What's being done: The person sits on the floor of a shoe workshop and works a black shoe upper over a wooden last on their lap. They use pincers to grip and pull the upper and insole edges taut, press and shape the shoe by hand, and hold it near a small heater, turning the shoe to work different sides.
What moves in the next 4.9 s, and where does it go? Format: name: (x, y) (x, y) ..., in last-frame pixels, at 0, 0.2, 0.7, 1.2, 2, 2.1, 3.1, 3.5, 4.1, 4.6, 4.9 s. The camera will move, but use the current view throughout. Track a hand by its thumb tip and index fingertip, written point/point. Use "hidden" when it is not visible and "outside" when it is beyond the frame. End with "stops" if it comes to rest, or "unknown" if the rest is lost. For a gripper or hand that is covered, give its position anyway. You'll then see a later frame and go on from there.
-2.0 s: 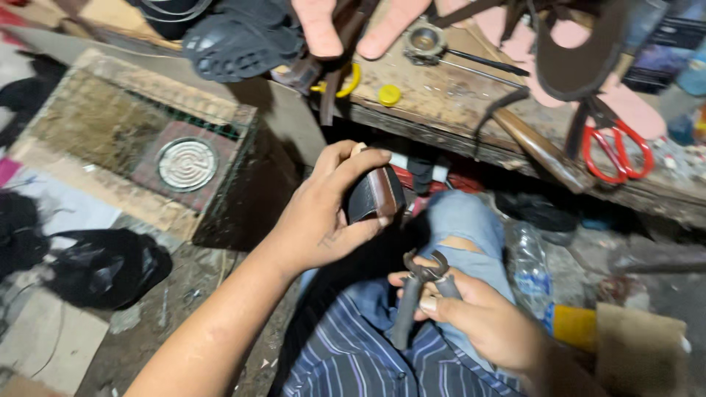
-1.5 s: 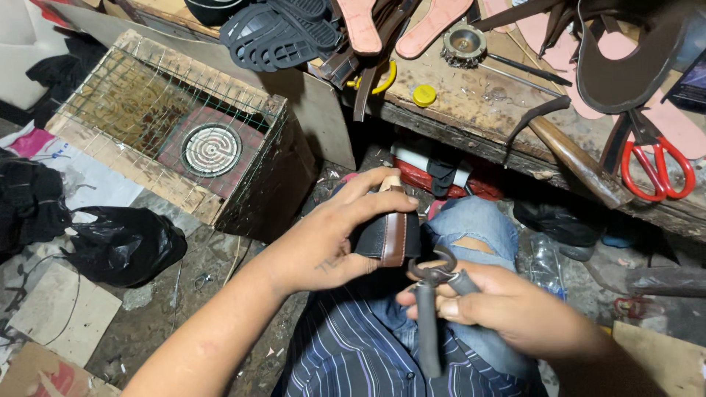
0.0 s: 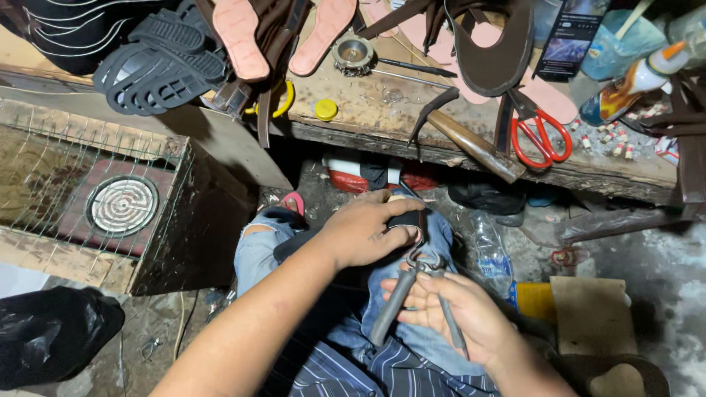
black shoe upper on wooden last: (359, 228) (359, 233) (339, 238) (364, 207) (282, 243) (277, 249) (317, 245) (322, 249) (333, 239) (365, 203) (345, 222)
metal pincers with gray handles: (417, 287) (422, 284) (434, 307) (412, 298) (331, 302) (342, 306) (418, 300) (430, 299) (428, 306) (396, 273) (400, 282)
left hand: (414, 236)/(421, 204) (414, 239)/(422, 208) (416, 259)/(429, 228) (367, 239)/(385, 175) (293, 270)/(286, 215) (295, 276)/(286, 226) (399, 251)/(412, 220) (403, 268)/(420, 232) (409, 270)/(429, 232) (368, 233)/(388, 166) (345, 256)/(365, 185)
right hand: (425, 275)/(399, 274) (429, 265)/(402, 268) (426, 298)/(415, 297) (398, 297)/(382, 283) (356, 307)/(331, 299) (361, 320)/(328, 296) (422, 291)/(399, 282) (438, 288)/(410, 289) (424, 305)/(406, 294) (401, 283)/(376, 248) (412, 281)/(385, 260)

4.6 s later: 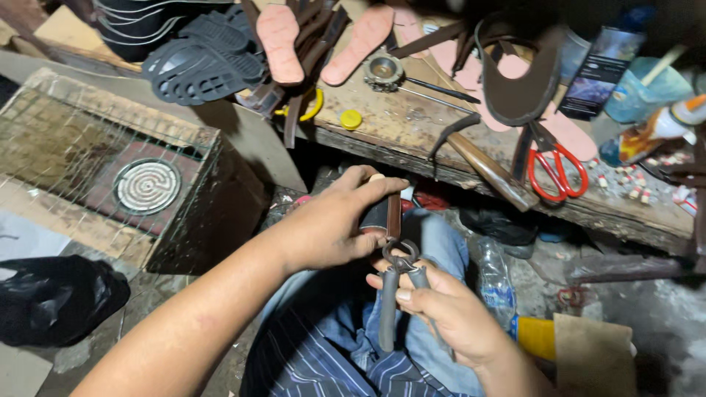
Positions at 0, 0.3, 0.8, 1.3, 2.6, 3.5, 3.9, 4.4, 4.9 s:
black shoe upper on wooden last: (381, 213) (359, 229) (289, 215) (339, 283) (338, 317) (308, 338) (288, 303) (305, 288) (305, 295)
metal pincers with gray handles: (402, 285) (404, 294) (399, 307) (414, 338) hidden hidden hidden hidden hidden
left hand: (379, 242)/(407, 181) (355, 261)/(383, 196) (302, 209)/(284, 136) (295, 236)/(335, 202) (371, 343)/(333, 306) (286, 381)/(299, 342) (266, 300)/(294, 273) (293, 255)/(307, 245) (295, 255)/(318, 246)
right hand: (405, 296)/(384, 259) (416, 295)/(391, 272) (414, 333)/(402, 297) (377, 276)/(370, 257) (385, 316)/(381, 302) outside/(335, 277) (317, 344)/(321, 250) (330, 256)/(326, 241) (294, 287)/(294, 225)

